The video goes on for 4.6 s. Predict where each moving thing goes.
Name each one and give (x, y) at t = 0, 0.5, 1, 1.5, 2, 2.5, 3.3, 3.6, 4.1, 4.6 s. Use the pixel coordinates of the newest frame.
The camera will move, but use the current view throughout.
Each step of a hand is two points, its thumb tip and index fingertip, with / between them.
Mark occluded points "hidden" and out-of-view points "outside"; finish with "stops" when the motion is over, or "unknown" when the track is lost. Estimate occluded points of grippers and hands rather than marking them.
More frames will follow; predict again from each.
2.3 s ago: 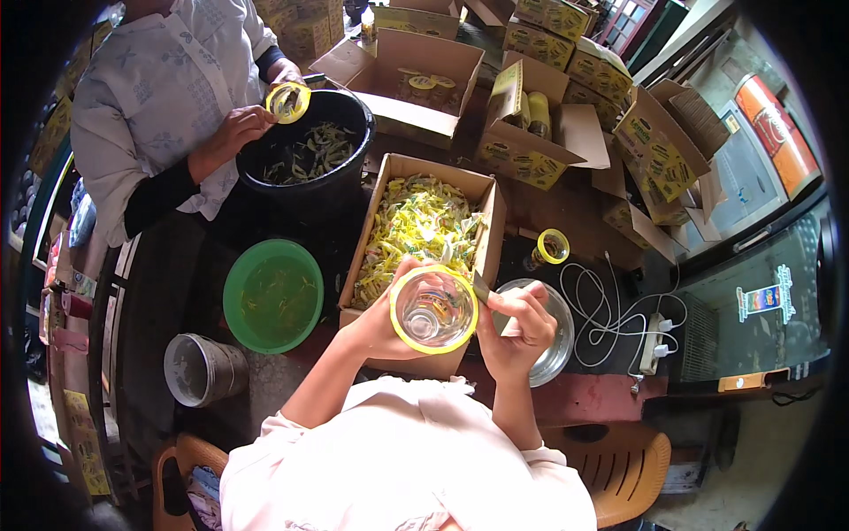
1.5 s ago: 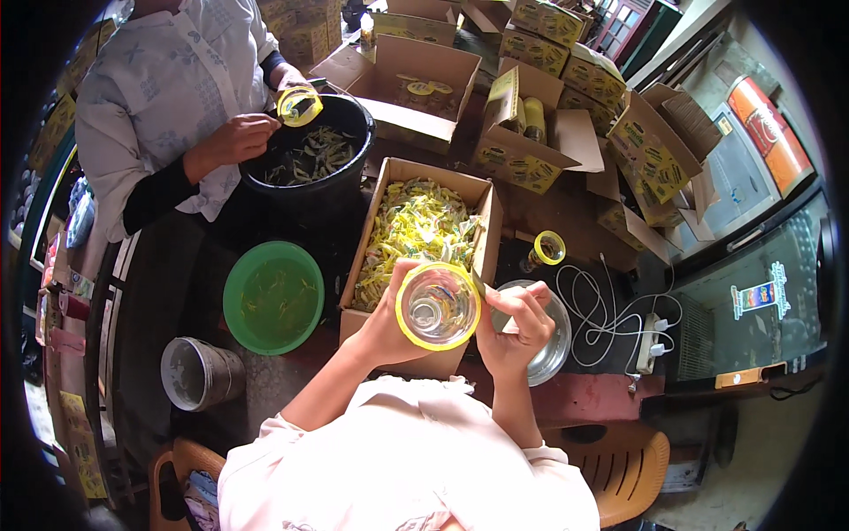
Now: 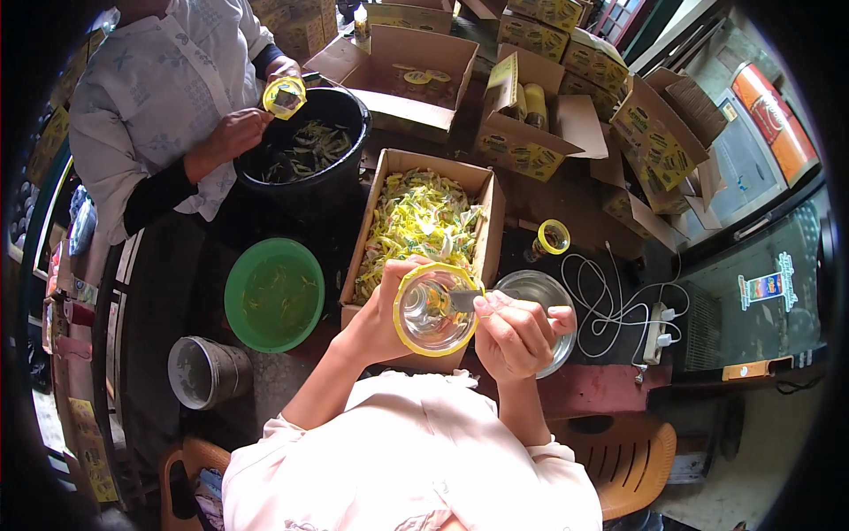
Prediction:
clear plastic cup with yellow rim: (435, 311) (435, 315) (435, 313) (431, 293) (438, 304) (438, 304) (439, 296) (435, 284) (438, 293) (437, 311)
flat metal blade: (466, 301) (463, 303) (482, 287) (487, 298) (491, 290) (491, 298) (489, 286) stops
left hand: (452, 327)/(430, 273) (446, 336)/(433, 274) (447, 347)/(454, 286) (462, 343)/(442, 263) (461, 347)/(442, 271) (459, 353)/(442, 271) (456, 332)/(444, 267) (460, 326)/(431, 249) (456, 326)/(442, 260) (445, 348)/(452, 283)
right hand: (480, 303)/(475, 308) (478, 301)/(473, 308) (476, 294)/(483, 298) (479, 305)/(490, 312) (480, 301)/(493, 305) (485, 301)/(496, 309) (484, 291)/(494, 295) (476, 292)/(484, 296) stops

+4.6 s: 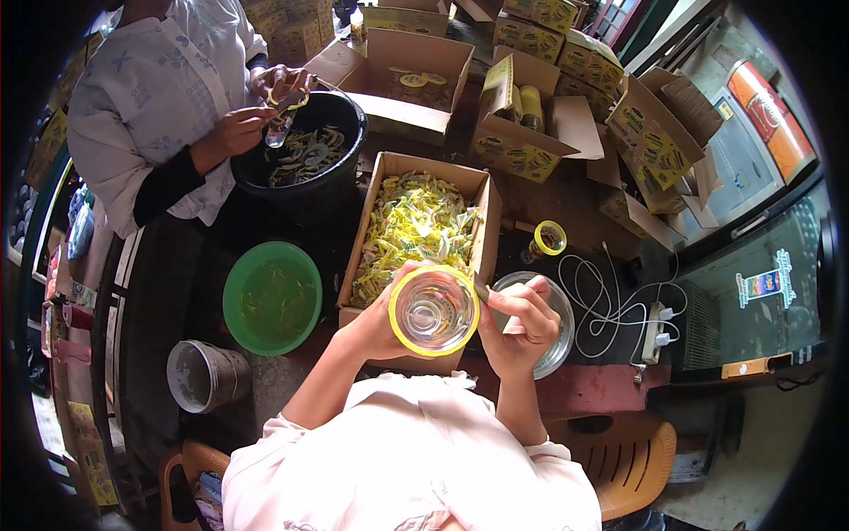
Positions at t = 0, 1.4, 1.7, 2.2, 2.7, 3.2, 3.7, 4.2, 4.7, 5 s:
clear plastic cup with yellow rim: (434, 312) (430, 271) (427, 237) (400, 252) (401, 243) (400, 253) (395, 248) (402, 255) (378, 253) (377, 242)
flat metal blade: (480, 288) (476, 256) (478, 237) (447, 237) (446, 235) (441, 240) (438, 237) (444, 233) (434, 245) (438, 232)
left hand: (442, 349)/(448, 284) (432, 308)/(438, 242) (442, 276)/(420, 197) (428, 284)/(400, 211) (422, 279)/(405, 207) (417, 291)/(413, 221) (413, 295)/(394, 203) (419, 298)/(403, 215) (402, 285)/(372, 209) (400, 277)/(381, 210)
right hand: (475, 299)/(484, 300) (476, 264)/(479, 262) (474, 250)/(477, 246) (451, 253)/(455, 249) (449, 251)/(451, 243) (446, 248)/(447, 244) (442, 254)/(443, 243) (447, 247)/(451, 244) (447, 274)/(427, 235) (447, 251)/(448, 216)

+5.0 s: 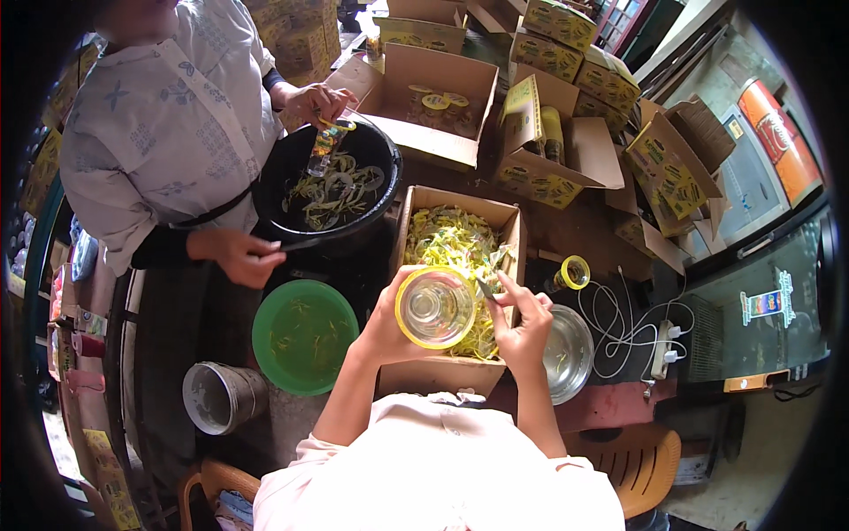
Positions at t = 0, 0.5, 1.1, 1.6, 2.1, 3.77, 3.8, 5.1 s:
clear plastic cup with yellow rim: (435, 308) (436, 304) (439, 309) (442, 318) (440, 317) (418, 352) (415, 353) (423, 347)
flat metal blade: (487, 288) (484, 296) (482, 302) (481, 306) (480, 303) (479, 334) (478, 336) (509, 386)
left hand: (457, 339)/(440, 278) (461, 332)/(436, 263) (460, 340)/(443, 274) (459, 351)/(450, 286) (450, 353)/(455, 294) (436, 375)/(422, 314) (434, 377)/(420, 316) (441, 377)/(418, 321)
right hand: (493, 305)/(498, 275) (486, 310)/(493, 312) (482, 315)/(486, 313) (484, 317)/(486, 317) (485, 314)/(485, 310) (476, 333)/(471, 322) (476, 333)/(473, 322) (514, 372)/(529, 352)

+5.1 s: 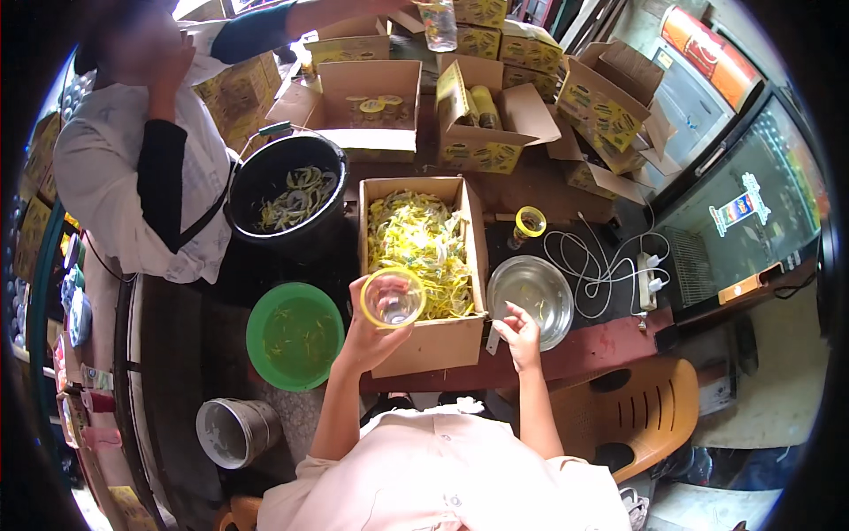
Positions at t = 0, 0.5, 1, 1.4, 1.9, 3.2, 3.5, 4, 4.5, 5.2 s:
clear plastic cup with yellow rim: (393, 300) (490, 243) (326, 185) (296, 175) (303, 184) (509, 176) (534, 196) (526, 227) (527, 232) (526, 235)
flat metal blade: (494, 339) (546, 336) (534, 335) (526, 347) (520, 358) (560, 328) (579, 314) (573, 295) (571, 291) (576, 288)
left hand: (416, 327)/(382, 276) (503, 264)/(477, 215) (305, 186)/(313, 173) (273, 183)/(286, 164) (273, 181)/(290, 162) (506, 175)/(497, 152) (542, 204)/(531, 177) (532, 241)/(515, 200) (538, 241)/(538, 219) (530, 249)/(534, 219)
right hand: (495, 323)/(505, 303) (545, 335)/(554, 320) (537, 326)/(545, 309) (530, 338)/(542, 323) (525, 347)/(540, 334) (559, 321)/(567, 307) (578, 311)/(583, 299) (571, 297)/(574, 286) stops

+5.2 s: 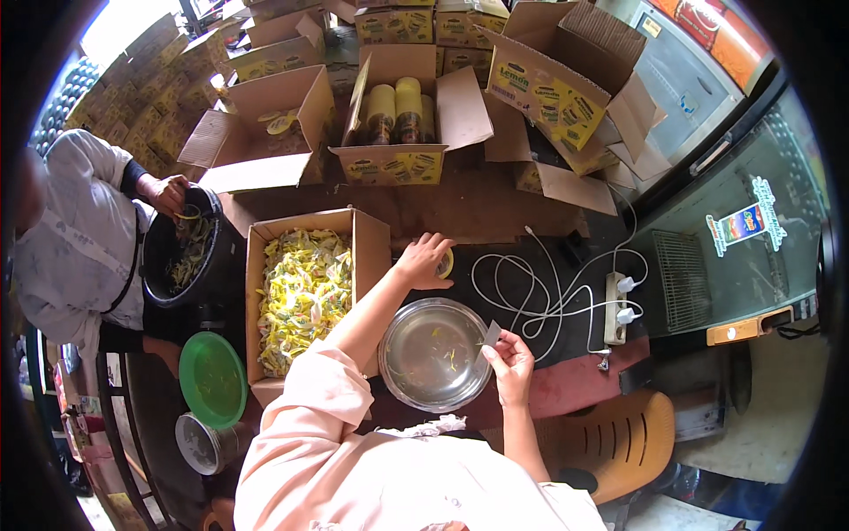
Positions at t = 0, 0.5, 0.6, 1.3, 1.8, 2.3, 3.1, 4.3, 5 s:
clear plastic cup with yellow rim: (440, 264) (422, 259) stops
flat metal blade: (488, 341) (461, 355) (446, 353) (431, 328) (444, 306) (452, 307) (451, 307) (502, 426) (529, 427)
plastic cup with yellow lemon lid: (291, 117) (291, 117) (291, 117) (291, 117) (291, 117) (299, 122) (300, 128) (529, 291) (498, 284)
plastic cup with yellow lemon lid: (279, 126) (279, 126) (279, 126) (279, 126) (279, 126) (276, 133) (274, 142) (488, 275) (452, 265)
left hand: (448, 280)/(453, 243) (422, 255)/(413, 196) (388, 233)/(371, 182) (302, 146)/(286, 138) (315, 141)/(300, 114) (318, 144)/(304, 122) (306, 142)/(303, 124) (508, 291)/(542, 260) (482, 295)/(494, 261)
right hand: (484, 349)/(494, 333) (456, 362)/(467, 345) (441, 360)/(452, 343) (424, 322)/(438, 308) (436, 309)/(451, 299) (443, 312)/(457, 304) (444, 311)/(457, 306) (498, 427)/(516, 419) (529, 426)/(544, 421)

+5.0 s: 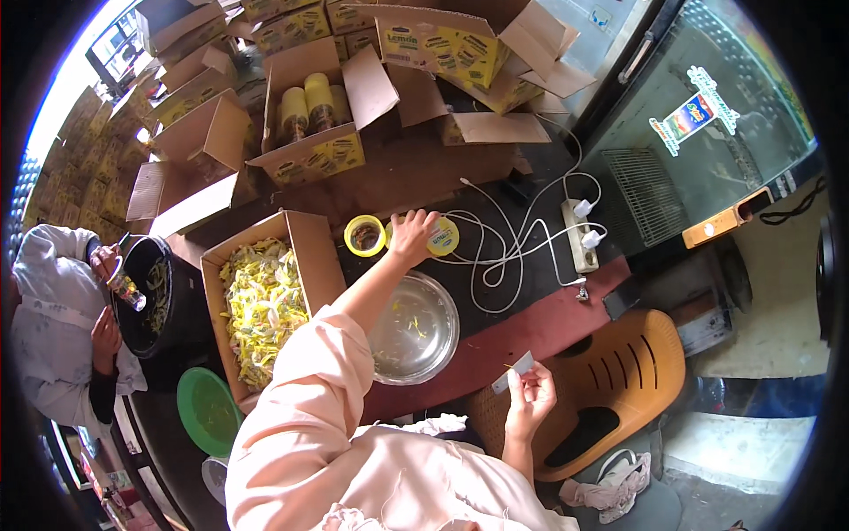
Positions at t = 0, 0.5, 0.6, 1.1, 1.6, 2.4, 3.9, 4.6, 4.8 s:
flat metal blade: (512, 373) (514, 374) (510, 370) (417, 352) (320, 370) (197, 365) (352, 297) (344, 308) (352, 311)
plastic cup with yellow lemon lid: (440, 236) (464, 224) (460, 246) (275, 372) (210, 416) (185, 396) (180, 381) stops
left hand: (435, 254)/(436, 217) (469, 242)/(460, 197) (470, 265)/(454, 216) (314, 377)/(285, 344) (266, 408)/(214, 377) (233, 385)/(199, 355) (223, 365)/(186, 349) stops
right hand: (512, 373)/(527, 363) (512, 374)/(527, 364) (508, 371)/(522, 360) (412, 364)/(425, 346) (316, 370)/(321, 352) (213, 377)/(195, 358) (341, 296)/(353, 276) (335, 308)/(342, 281) (344, 312)/(353, 282)

